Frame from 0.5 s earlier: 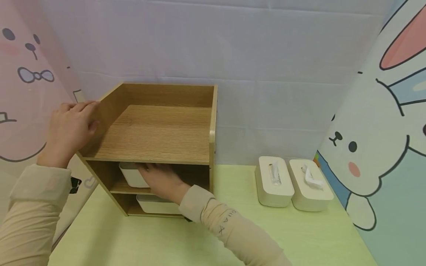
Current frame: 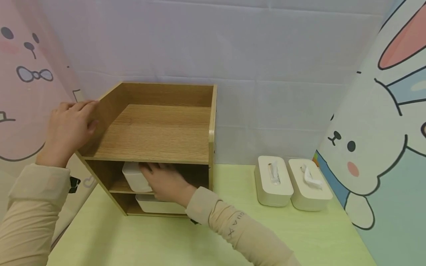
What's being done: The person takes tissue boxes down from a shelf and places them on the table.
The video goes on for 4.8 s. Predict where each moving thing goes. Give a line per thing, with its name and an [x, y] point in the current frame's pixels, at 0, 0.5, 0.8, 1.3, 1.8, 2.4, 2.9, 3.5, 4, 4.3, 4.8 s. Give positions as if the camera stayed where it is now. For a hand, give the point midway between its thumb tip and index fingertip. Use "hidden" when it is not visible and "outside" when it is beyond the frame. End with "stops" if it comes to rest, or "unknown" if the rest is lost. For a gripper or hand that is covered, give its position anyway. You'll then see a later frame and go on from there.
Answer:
white tissue box: [140, 176] [144, 178] [147, 179] [151, 182] [154, 184] [159, 188] [168, 193] [179, 199] [190, 204] [197, 210] [207, 224]
right hand: [143, 175] [146, 178] [150, 180] [155, 187] [162, 188] [168, 197] [178, 203] [199, 216] [211, 224] [217, 230] [230, 245]

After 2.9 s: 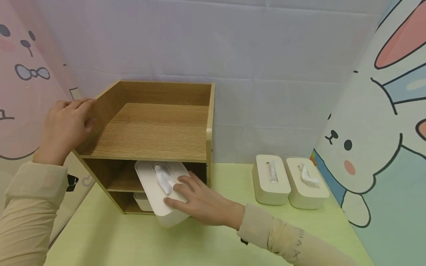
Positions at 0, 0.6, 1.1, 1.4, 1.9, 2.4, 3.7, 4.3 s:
white tissue box: [166, 191] [176, 197] [187, 202] [194, 208] [204, 221] [218, 230] [244, 216] [242, 205]
right hand: [176, 201] [197, 214] [208, 222] [214, 227] [227, 242] [241, 256] [262, 233] [254, 222]

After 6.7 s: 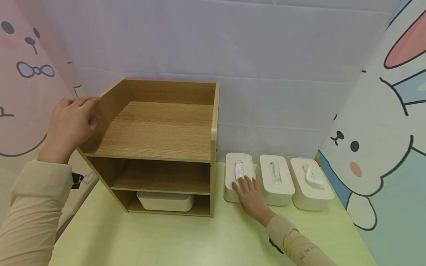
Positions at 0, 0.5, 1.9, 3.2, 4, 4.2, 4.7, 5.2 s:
right hand: [236, 190] [231, 194] [201, 222] [177, 208] [176, 203] [176, 204] stops

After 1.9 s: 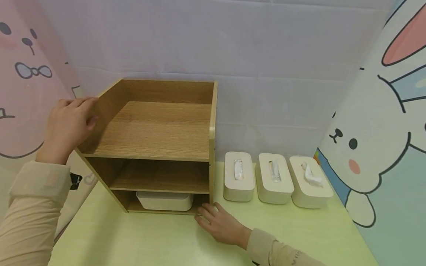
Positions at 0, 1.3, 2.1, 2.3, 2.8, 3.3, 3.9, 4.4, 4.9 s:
white tissue box: [165, 201] [163, 201] [163, 201] [163, 201] [163, 202] [164, 204] [167, 209] [172, 214] [177, 220]
right hand: [200, 221] [177, 207] [175, 203] [175, 203] [175, 203] [176, 206] [182, 212] [190, 218] [197, 228]

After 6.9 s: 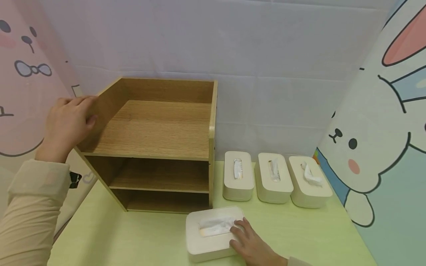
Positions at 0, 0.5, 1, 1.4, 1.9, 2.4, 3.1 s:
white tissue box: [215, 232] [232, 227] [247, 220] [252, 214] [253, 209] [252, 205] [252, 205]
right hand: [234, 244] [245, 243] [266, 234] [271, 229] [271, 223] [265, 216] [263, 216]

